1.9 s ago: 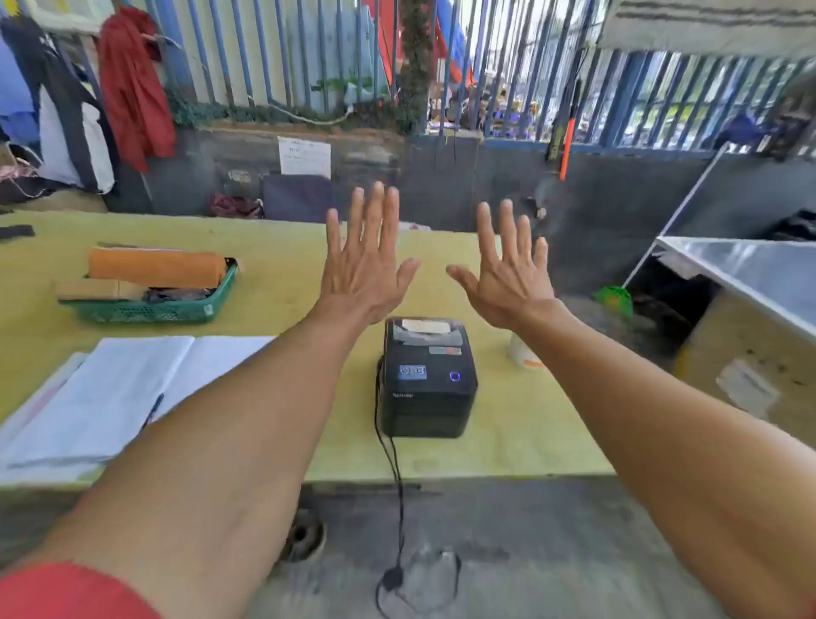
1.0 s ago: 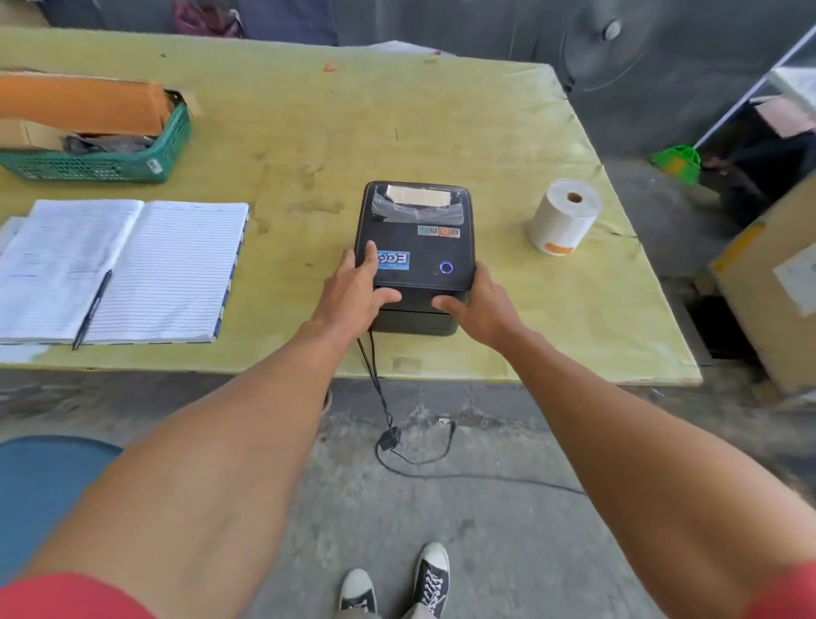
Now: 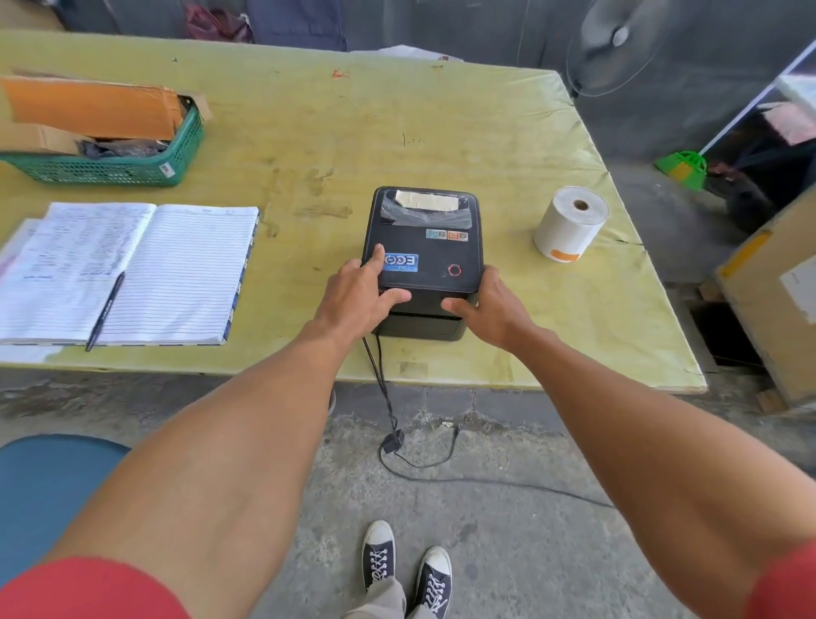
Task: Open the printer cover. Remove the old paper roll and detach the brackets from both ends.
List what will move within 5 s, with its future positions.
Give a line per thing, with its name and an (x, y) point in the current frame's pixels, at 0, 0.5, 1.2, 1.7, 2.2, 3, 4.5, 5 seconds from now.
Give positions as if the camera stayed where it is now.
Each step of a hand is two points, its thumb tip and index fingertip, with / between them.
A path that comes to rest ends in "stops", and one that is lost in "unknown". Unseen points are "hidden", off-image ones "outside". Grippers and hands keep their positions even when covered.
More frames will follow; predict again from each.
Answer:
black label printer cover: (425, 243) (427, 193) (431, 126) (432, 130) stops
brown cardboard core: hidden (423, 240) (423, 240) (423, 240) (423, 240) (424, 240) (584, 309) (558, 311)
flat black roll bracket: hidden hidden (390, 232) (390, 232) (390, 232) (394, 231) (547, 295) (522, 309)
flat black roll bracket: hidden hidden (457, 239) (457, 239) (457, 239) (457, 233) (631, 310) (659, 293)
left hand: (408, 288)/(374, 242) (399, 186)/(361, 168) (395, 88)/(380, 93) (396, 85)/(384, 95) (367, 162)/(365, 145) (399, 247)/(394, 234) (585, 303)/(558, 296) (558, 309)/(535, 312)
right hand: (444, 299)/(474, 278) (458, 183)/(486, 196) (465, 85)/(477, 128) (471, 89)/(476, 130) (496, 167)/(493, 184) (446, 253)/(453, 237) (608, 313)/(600, 319) (621, 314)/(637, 312)

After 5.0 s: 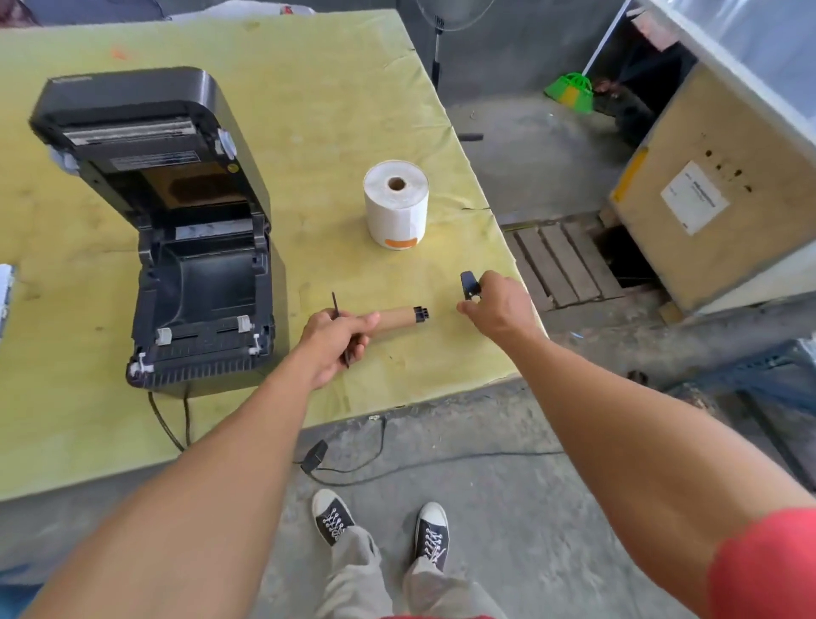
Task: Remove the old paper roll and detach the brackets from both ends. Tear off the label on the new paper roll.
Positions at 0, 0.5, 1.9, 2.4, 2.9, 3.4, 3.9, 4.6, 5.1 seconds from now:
brown cardboard core: (386, 319) (386, 305) (367, 303) (383, 274) (403, 333) (405, 332) (402, 331) (388, 330) (388, 330)
black ribbed spindle: (421, 314) (423, 297) (447, 328) stops
flat black roll bracket: (340, 329) (342, 316) (319, 312) (343, 299) (350, 326) (361, 353) stops
flat black roll bracket: (471, 286) hidden (476, 305) stops
left hand: (380, 320)/(367, 323) (382, 303)/(368, 307) (362, 301)/(343, 306) (386, 285)/(376, 290) (353, 316)/(358, 318) (365, 357)/(343, 333) (352, 345)/(341, 327) (342, 217)/(348, 221) (390, 226)/(392, 185)
right hand: (461, 303)/(480, 295) (459, 283)/(478, 298) (426, 270)/(444, 265) (390, 250)/(397, 268) (380, 303)/(409, 301) (379, 311)/(411, 307) (385, 290)/(422, 292) (437, 201)/(425, 185) (440, 211)/(431, 194)

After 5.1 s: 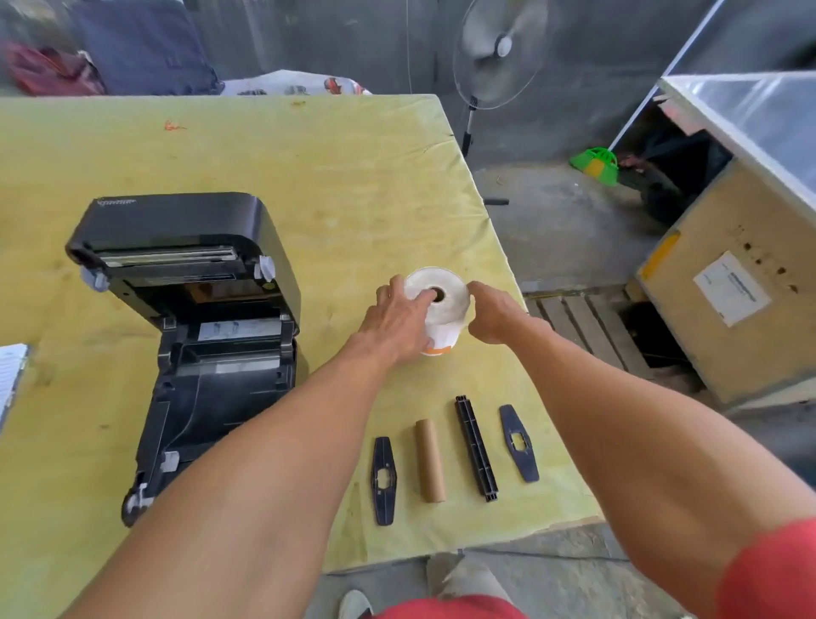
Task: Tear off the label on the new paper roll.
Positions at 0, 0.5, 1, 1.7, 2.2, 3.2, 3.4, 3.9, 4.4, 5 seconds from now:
white paper roll: (436, 310) (433, 287) (400, 294) (401, 319) (395, 316) (400, 311) (394, 310) (391, 304) (387, 304) (374, 328)
small orange label: (437, 350) (456, 305) (429, 274) (429, 300) (421, 301) (452, 296) (455, 329) (450, 356) (452, 352) hidden
left hand: (426, 338)/(430, 293) (435, 281)/(417, 286) (386, 264)/(385, 284) (386, 289)/(388, 316) (378, 284)/(381, 308) (381, 283)/(383, 303) (375, 284)/(374, 302) (371, 280)/(371, 299) (367, 279)/(367, 298) (355, 289)/(356, 312)
right hand: (479, 322)/(469, 299) (472, 292)/(451, 283) (425, 291)/(427, 251) (441, 278)/(432, 285) (439, 292)/(442, 288) (460, 292)/(462, 293) (465, 325)/(463, 324) (459, 358)/(456, 347) (448, 347)/(468, 313) (391, 338)/(400, 331)

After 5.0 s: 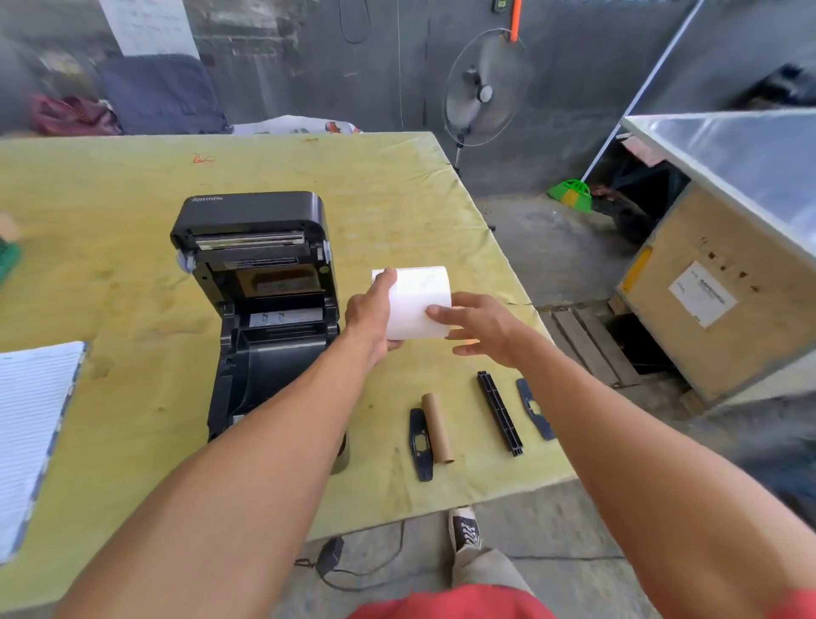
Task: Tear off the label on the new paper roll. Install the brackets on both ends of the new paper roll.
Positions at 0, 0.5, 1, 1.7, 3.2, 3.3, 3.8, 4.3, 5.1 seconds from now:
black ribbed spindle: (500, 412) (500, 412) (500, 412) (494, 364) (469, 273) (473, 277) (494, 330) (499, 342) (511, 312)
flat black roll bracket: (534, 408) (534, 408) (534, 408) (534, 408) (534, 408) (534, 408) (524, 389) (528, 399) (504, 310)
white paper roll: (413, 303) (437, 306) (428, 321) (421, 322) (425, 269) (426, 275) (450, 330) (455, 340) (464, 311)
left hand: (396, 272)/(394, 293) (423, 288)/(424, 300) (408, 303)/(410, 313) (399, 302)/(399, 312) (406, 241)/(403, 261) (409, 248)/(404, 267) (433, 307)/(428, 323) (440, 318)/(433, 334) (447, 285)/(436, 303)
right hand: (428, 309)/(431, 309) (451, 301)/(450, 315) (488, 338)/(495, 352) (494, 346)/(500, 323) (468, 263)/(461, 273) (481, 260)/(474, 280) (543, 408)/(530, 399) (521, 401)/(538, 411) (511, 323)/(504, 298)

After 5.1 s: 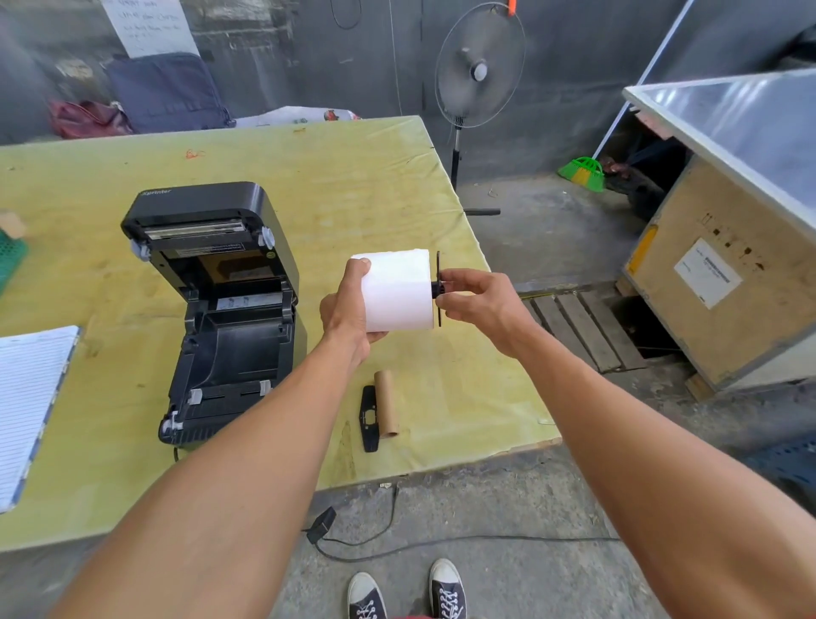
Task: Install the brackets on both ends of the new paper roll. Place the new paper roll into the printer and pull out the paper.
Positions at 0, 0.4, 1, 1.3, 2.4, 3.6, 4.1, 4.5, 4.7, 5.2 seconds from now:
black ribbed spindle: (436, 290) (444, 281) hidden hidden (363, 323) (362, 316) (348, 286) hidden hidden hidden
flat black roll bracket: (370, 417) (370, 417) (370, 417) (370, 417) (371, 417) (341, 336) (340, 284) (317, 280) (278, 276) hidden
white paper roll: (394, 290) (399, 283) (401, 308) (396, 311) (407, 316) (408, 309) (393, 279) (364, 276) (328, 291) (204, 330)
left hand: (372, 265)/(370, 283) (377, 258)/(376, 274) (378, 287)/(378, 306) (374, 290)/(378, 303) (368, 412)/(364, 407) (337, 329)/(332, 328) (333, 287)/(353, 280) (312, 285)/(311, 268) (289, 285)/(301, 298) (173, 335)/(182, 328)
right hand: (440, 301)/(437, 277) (443, 294)/(443, 273) (403, 273)/(424, 301) (399, 278)/(419, 302) (412, 288)/(428, 307) (413, 280)/(430, 299) (400, 245)/(419, 269) (364, 240)/(390, 263) (330, 251)/(364, 275) (223, 305)/(259, 314)

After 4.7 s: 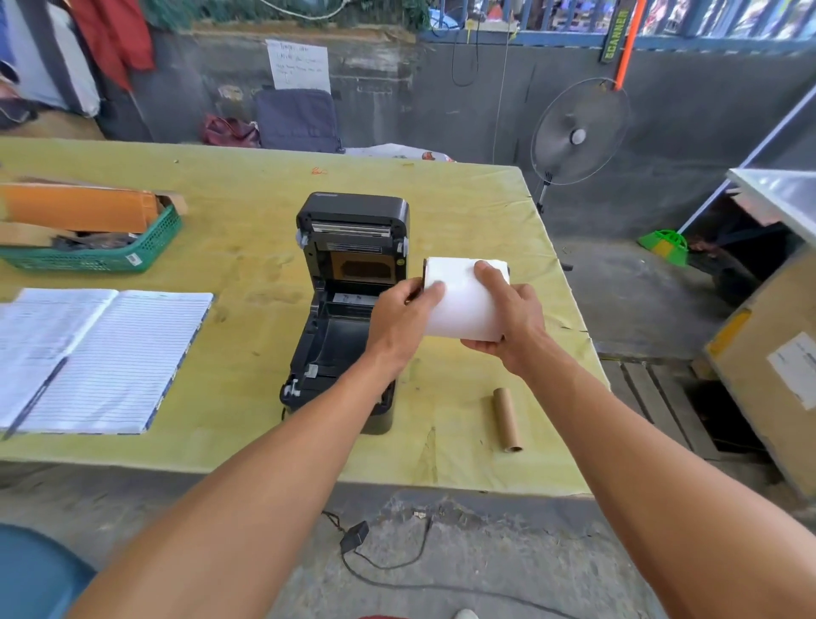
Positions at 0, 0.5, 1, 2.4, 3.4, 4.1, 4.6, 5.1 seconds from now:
white paper roll: (464, 299) (351, 311) (338, 310) (346, 317) (350, 326) stops
left hand: (439, 286)/(441, 300) (331, 310)/(332, 307) (321, 308)/(320, 299) (330, 322)/(318, 302) (337, 332)/(324, 315) (334, 350)/(338, 298) (327, 346)/(330, 319) (311, 352)/(321, 338)
right hand: (476, 265)/(489, 292) (376, 293)/(392, 309) (352, 297)/(377, 303) (346, 321)/(372, 315) (349, 328)/(375, 328) (350, 348)/(360, 309) (361, 348)/(368, 327) (370, 361)/(371, 353)

